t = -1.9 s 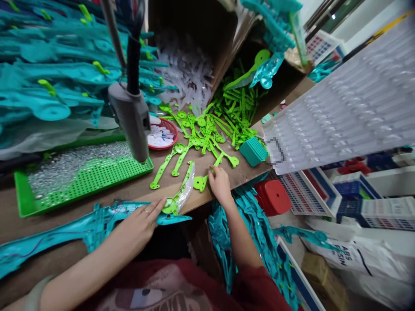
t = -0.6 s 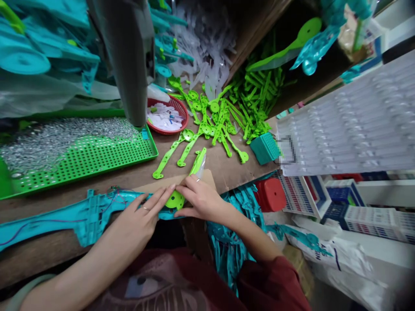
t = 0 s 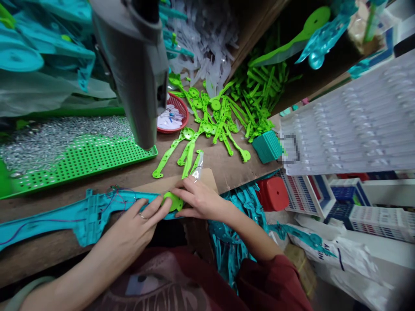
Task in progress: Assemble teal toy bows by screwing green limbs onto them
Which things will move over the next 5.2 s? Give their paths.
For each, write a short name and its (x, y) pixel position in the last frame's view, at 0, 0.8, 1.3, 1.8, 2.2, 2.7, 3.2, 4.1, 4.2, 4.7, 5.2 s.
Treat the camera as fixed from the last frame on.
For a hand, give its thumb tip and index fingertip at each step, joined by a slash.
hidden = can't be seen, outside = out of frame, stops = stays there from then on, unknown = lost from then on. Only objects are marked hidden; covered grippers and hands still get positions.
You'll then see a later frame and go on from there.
teal toy bow body: (88, 216) (88, 216) (88, 216) (88, 216) (88, 216) (88, 216) (88, 216) (88, 216) (86, 220) (84, 224) (87, 223)
green limb base half: hidden hidden hidden hidden hidden hidden (200, 187) (186, 188) (185, 189) (188, 173) (186, 171)
clear plastic blade insert: (198, 168) (198, 168) (198, 168) (198, 168) (198, 168) (198, 168) (198, 168) (191, 188) (191, 188) (192, 176) (190, 178)
green limb cover half: (185, 175) (190, 175) (190, 174) (187, 185) (191, 181) (188, 176) (194, 180) (185, 182) (184, 182) (207, 116) hidden
left hand: (147, 227)/(164, 213) (148, 227)/(160, 219) (145, 223)/(165, 211) (149, 226)/(163, 218) (146, 228)/(166, 217) (143, 227)/(162, 213) (144, 216)/(173, 202) (150, 225)/(165, 227) (153, 224)/(164, 229) (152, 224)/(158, 227) (169, 220)/(173, 215)
right hand: (173, 218)/(171, 192) (174, 215)/(175, 191) (176, 216)/(172, 191) (186, 193)/(188, 173) (199, 148)/(201, 152) (206, 163)/(203, 153) (206, 162)/(204, 160) (192, 173)/(190, 178) (192, 172)/(192, 179) (216, 113)/(209, 119) (191, 170)/(188, 173)

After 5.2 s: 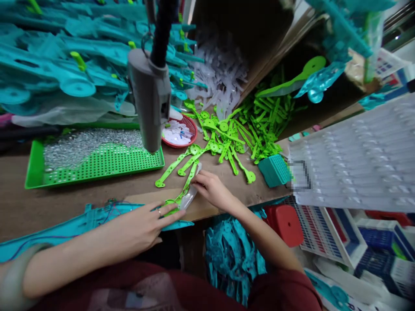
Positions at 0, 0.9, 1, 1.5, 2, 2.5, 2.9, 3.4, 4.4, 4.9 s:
green limb base half: (187, 184) (188, 179) (189, 178) stops
clear plastic blade insert: (191, 192) (192, 188) (193, 186) (193, 189) (194, 184) stops
left hand: (164, 233)/(169, 228) (186, 201)/(186, 193) (188, 200)/(187, 193) (189, 199)/(187, 189) (189, 199)/(188, 190) stops
right hand: (192, 184)/(189, 186) (195, 176)/(193, 178) (196, 175)/(194, 178) (196, 174)/(192, 177) (192, 175)/(189, 177) (194, 173)/(191, 177) (194, 174)/(191, 175) (192, 173)/(190, 172) (195, 174)/(194, 175) (193, 174)/(192, 175)

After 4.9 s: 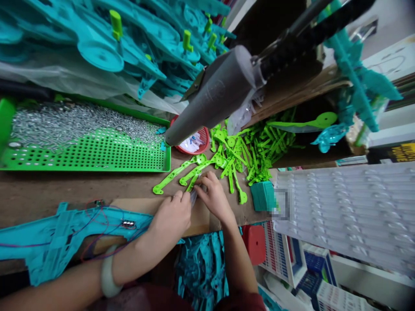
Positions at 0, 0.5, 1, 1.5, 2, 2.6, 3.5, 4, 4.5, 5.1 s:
green limb base half: (191, 186) (190, 186) (190, 186) (190, 185) (191, 185) (190, 183) (177, 197) (180, 203) stops
clear plastic blade insert: (194, 195) (193, 195) (193, 197) (194, 195) (193, 198) (192, 191) (181, 202) (192, 192) (193, 189) (193, 188)
left hand: (186, 211)/(187, 202) (186, 210)/(186, 203) (186, 210)/(186, 204) (186, 210)/(187, 200) (184, 210)/(186, 200) (183, 210)/(184, 201) (136, 250)/(146, 236) (153, 237)/(161, 220) (155, 236)/(151, 231) (154, 233)/(146, 237)
right hand: (195, 185)/(194, 187) (196, 183)/(194, 185) (196, 183)/(193, 187) (197, 182)/(194, 185) (194, 191)/(189, 187) (196, 182)/(199, 172) (198, 184)/(193, 174) (181, 215)/(173, 215) (179, 212)/(174, 211) (179, 219)/(172, 217)

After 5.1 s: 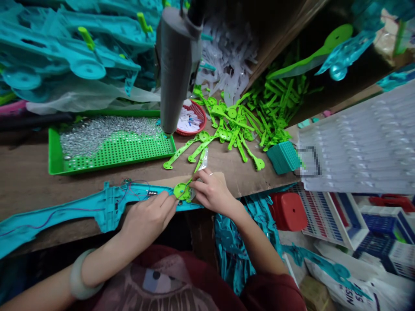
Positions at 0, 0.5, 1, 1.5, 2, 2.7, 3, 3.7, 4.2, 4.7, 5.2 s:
teal toy bow body: (108, 206) (108, 206) (108, 206) (108, 206) (108, 206) (107, 207) (106, 206) (100, 207) (112, 198) stops
green limb base half: (193, 176) (191, 176) (191, 176) (191, 176) (191, 176) (192, 176) (195, 173) (202, 176) stops
clear plastic blade insert: (202, 164) (200, 164) (200, 164) (200, 163) (200, 163) (200, 171) (202, 167) (208, 174) stops
green limb cover half: hidden hidden hidden hidden hidden hidden hidden hidden (237, 111) (239, 171) (217, 174)
left hand: (176, 201)/(172, 206) (173, 199)/(169, 208) (171, 196)/(167, 205) (160, 201)/(166, 207) (163, 200)/(165, 208) (156, 196)/(161, 202) (169, 210)/(170, 197) (158, 215)/(168, 203) (166, 204)/(180, 195) (162, 211)/(175, 204) (164, 212)/(174, 202)
right hand: (195, 190)/(189, 190) (196, 190)/(187, 186) (196, 191)/(187, 187) (193, 189)/(187, 189) (193, 189)/(188, 190) (178, 203)/(175, 195) (175, 204)/(175, 199) (226, 126)/(222, 123) (230, 113)/(229, 112) (237, 182)/(231, 172) (200, 210)/(202, 184)

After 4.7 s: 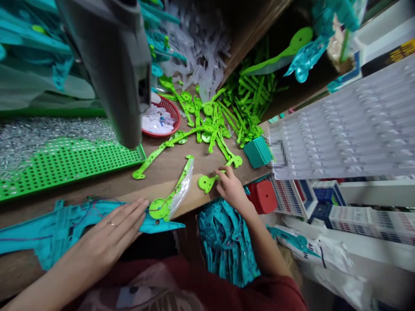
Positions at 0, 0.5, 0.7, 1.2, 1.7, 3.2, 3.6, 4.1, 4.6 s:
teal toy bow body: (55, 232) (55, 232) (55, 232) (55, 232) (55, 232) hidden outside stops
green limb cover half: (218, 175) (196, 182) (178, 185) (178, 185) (179, 189) (180, 190) (176, 194) (167, 199) (167, 199)
gray electric screwdriver: (113, 65) (113, 65) (113, 65) (113, 65) (113, 65) (113, 65) (113, 65) (144, 94) (138, 98)
left hand: (133, 233)/(149, 220) (136, 231)/(148, 217) (136, 231)/(149, 217) (131, 236)/(151, 225) (130, 238)/(153, 228) unknown
right hand: (217, 183)/(211, 173) (179, 223)/(179, 194) (160, 230)/(157, 202) (162, 232)/(158, 202) (188, 152)/(191, 156) (188, 171)/(187, 176) (182, 175)/(184, 180) (163, 142)/(167, 113) (92, 117)/(110, 103)

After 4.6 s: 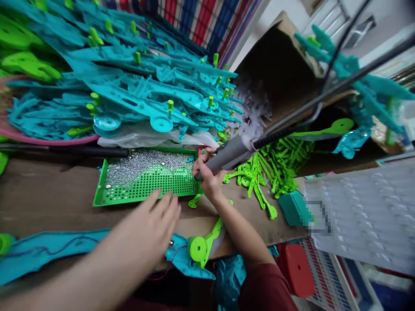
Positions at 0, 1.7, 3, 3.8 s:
clear plastic blade insert: (219, 237) (212, 236) (205, 222) (201, 231)
green limb cover half: (211, 237) (208, 230) (200, 219) (199, 222)
gray electric screwdriver: (227, 155) (270, 191) (259, 165) hidden
left hand: (171, 231)/(185, 216) (178, 288)/(200, 261) (175, 267)/(191, 246) (176, 268)/(192, 247)
right hand: (200, 163)/(205, 153) (241, 191)/(245, 186) (233, 172)/(236, 163) unknown

